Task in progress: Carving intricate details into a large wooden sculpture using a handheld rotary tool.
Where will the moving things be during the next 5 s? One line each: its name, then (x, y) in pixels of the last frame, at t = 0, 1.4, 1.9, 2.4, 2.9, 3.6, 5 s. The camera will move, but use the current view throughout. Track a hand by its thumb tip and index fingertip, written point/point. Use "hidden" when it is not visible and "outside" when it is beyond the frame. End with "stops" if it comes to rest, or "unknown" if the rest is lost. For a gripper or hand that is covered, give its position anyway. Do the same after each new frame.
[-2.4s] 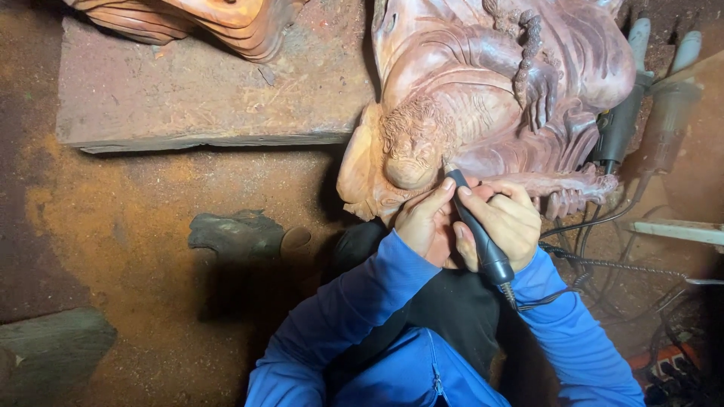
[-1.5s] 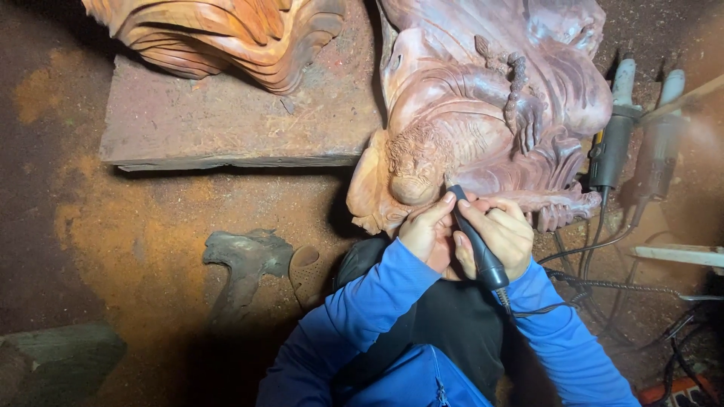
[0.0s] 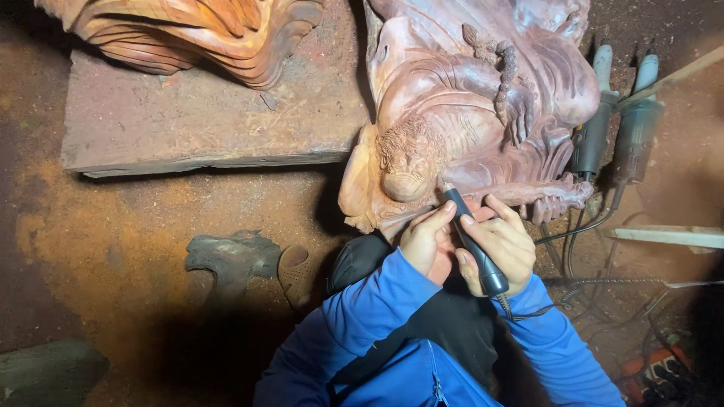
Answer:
dark handheld rotary carving tool: (475, 243) (472, 244) (469, 237) (472, 235) (472, 234) (472, 236) (488, 255)
right hand: (458, 251)/(461, 217) (454, 246)/(461, 214) (450, 241)/(455, 210) (452, 238)/(460, 204) (451, 236)/(458, 203) (452, 238)/(459, 204) (470, 261)/(472, 226)

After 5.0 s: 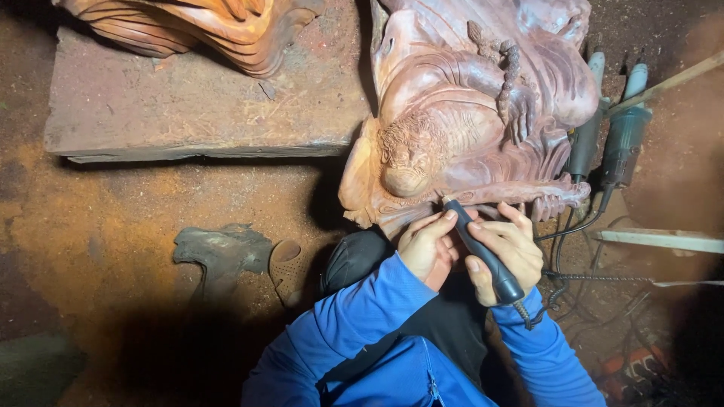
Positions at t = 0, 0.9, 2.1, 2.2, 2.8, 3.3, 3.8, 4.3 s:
dark handheld rotary carving tool: (484, 253) (484, 240) (474, 229) stops
left hand: (459, 209)/(467, 210) (464, 195)/(472, 194) (450, 178)/(469, 186) (450, 178)/(469, 186) (447, 183)/(467, 193) stops
right hand: (468, 260)/(470, 225) (458, 234)/(469, 200) (451, 228)/(458, 196) stops

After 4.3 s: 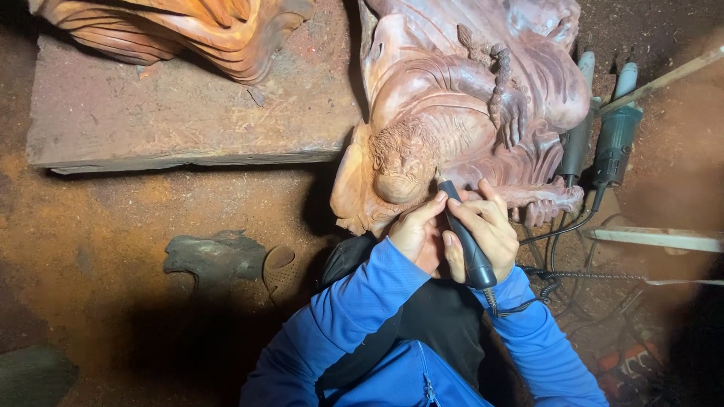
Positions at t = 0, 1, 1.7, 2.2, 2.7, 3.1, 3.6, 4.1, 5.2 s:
dark handheld rotary carving tool: (466, 235) (467, 235) (485, 269) (616, 248) (620, 195) (610, 216) (499, 276) (481, 243) (475, 240)
left hand: (442, 188)/(460, 194) (441, 187)/(456, 193) (466, 216)/(474, 218) (463, 291)/(465, 309) (437, 268)/(439, 263) (420, 274)/(424, 277) (473, 226)/(486, 221) (466, 207)/(465, 208) (468, 198)/(468, 205)
right hand: (445, 233)/(449, 202) (445, 232)/(448, 201) (457, 257)/(468, 227) (625, 230)/(597, 219) (625, 194)/(632, 150) (613, 211)/(617, 172) (475, 272)/(488, 237) (470, 245)/(476, 219) (465, 241)/(468, 217)

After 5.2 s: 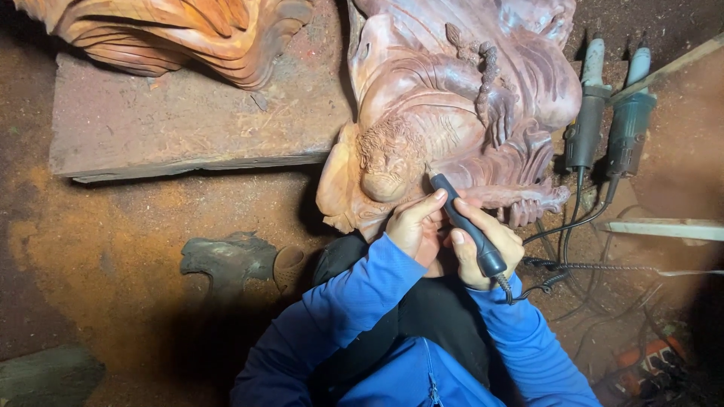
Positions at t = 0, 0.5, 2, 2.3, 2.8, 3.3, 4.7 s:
left hand: (457, 183)/(458, 191) (447, 185)/(452, 194) (450, 186)/(451, 201) (448, 183)/(452, 199) (447, 183)/(452, 197) (450, 185)/(444, 204) (446, 183)/(449, 197)

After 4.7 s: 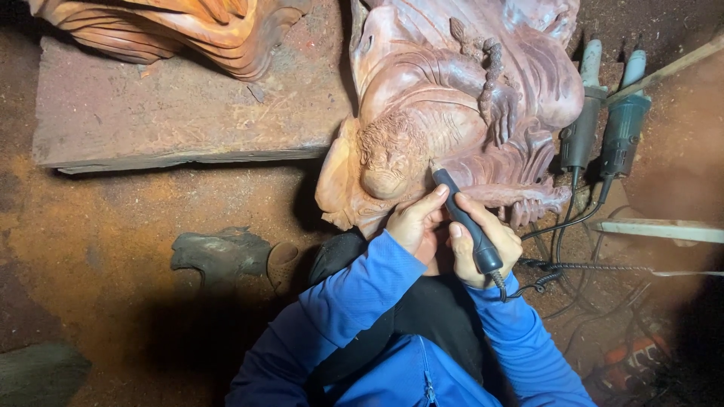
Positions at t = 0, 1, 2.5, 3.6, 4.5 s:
dark handheld rotary carving tool: (467, 222) (500, 266) (469, 241) (466, 237) (462, 238)
left hand: (446, 182)/(447, 196) (468, 203)/(476, 198) (448, 195)/(456, 197) stops
right hand: (456, 221)/(460, 197) (463, 253)/(480, 220) (447, 245)/(451, 211) (440, 236)/(439, 207) (437, 237)/(438, 207)

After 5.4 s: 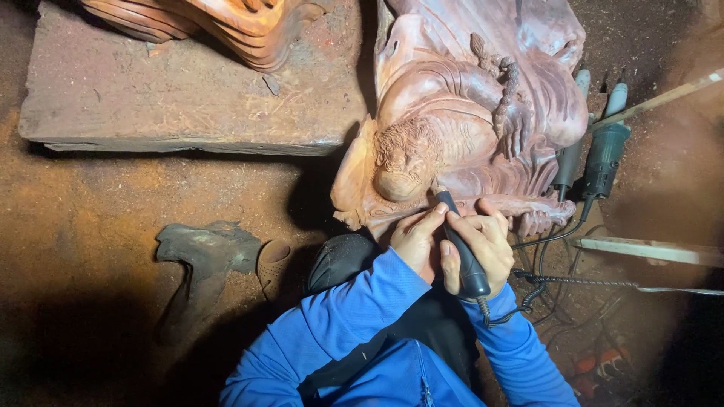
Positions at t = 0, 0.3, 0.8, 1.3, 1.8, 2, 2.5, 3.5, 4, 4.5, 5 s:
right hand: (441, 241)/(447, 213) (443, 240)/(446, 211) (444, 236)/(447, 211) (444, 237)/(449, 209) (446, 259)/(464, 217) (454, 245)/(461, 216) (454, 242)/(458, 215) (456, 250)/(455, 221) (453, 253)/(453, 224) stops

